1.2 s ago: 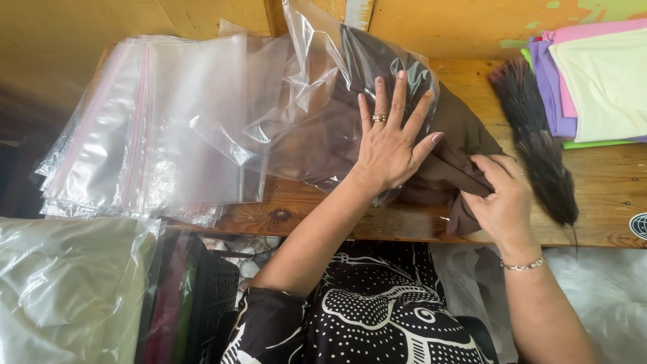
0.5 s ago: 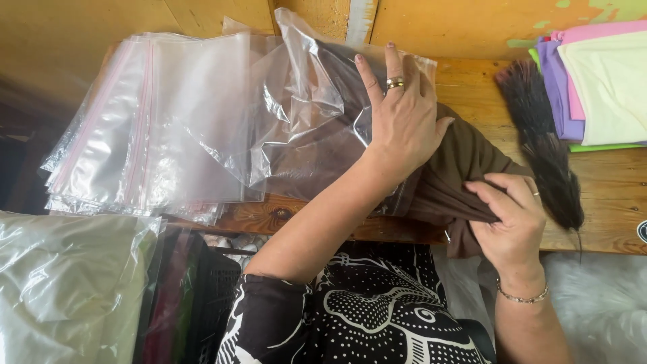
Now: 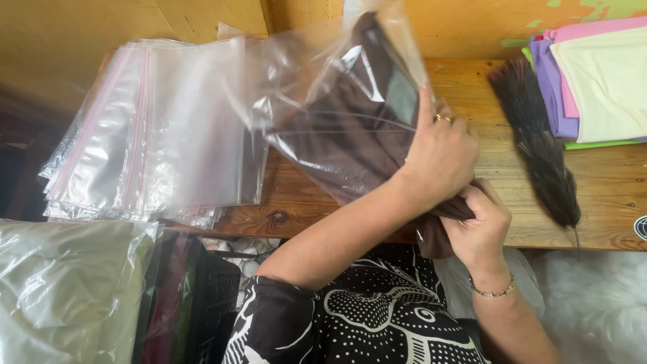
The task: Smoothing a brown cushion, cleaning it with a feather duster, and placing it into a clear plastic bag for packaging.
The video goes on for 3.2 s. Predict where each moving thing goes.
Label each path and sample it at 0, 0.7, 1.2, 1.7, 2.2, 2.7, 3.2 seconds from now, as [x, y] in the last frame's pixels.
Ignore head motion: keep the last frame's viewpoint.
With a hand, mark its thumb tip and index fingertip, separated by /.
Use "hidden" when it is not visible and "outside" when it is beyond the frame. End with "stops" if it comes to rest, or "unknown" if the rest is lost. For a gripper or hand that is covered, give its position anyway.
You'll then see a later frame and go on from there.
brown fabric cushion: [379, 136] [404, 135] [436, 175] [392, 152] [384, 148] [390, 152] [401, 154]
clear plastic zip bag: [339, 106] [374, 124] [395, 165] [362, 148] [369, 143] [354, 143] [355, 141]
left hand: [461, 141]/[457, 141] [445, 149]/[441, 105] [485, 190]/[474, 123] [452, 160]/[442, 101] [459, 175]/[456, 120] [433, 155]/[420, 138] [424, 148]/[411, 115]
right hand: [445, 195]/[449, 188] [463, 190]/[475, 172] [527, 217]/[538, 182] [452, 206]/[449, 173] [457, 167]/[465, 146] [505, 132]/[505, 111] [473, 114]/[474, 113]

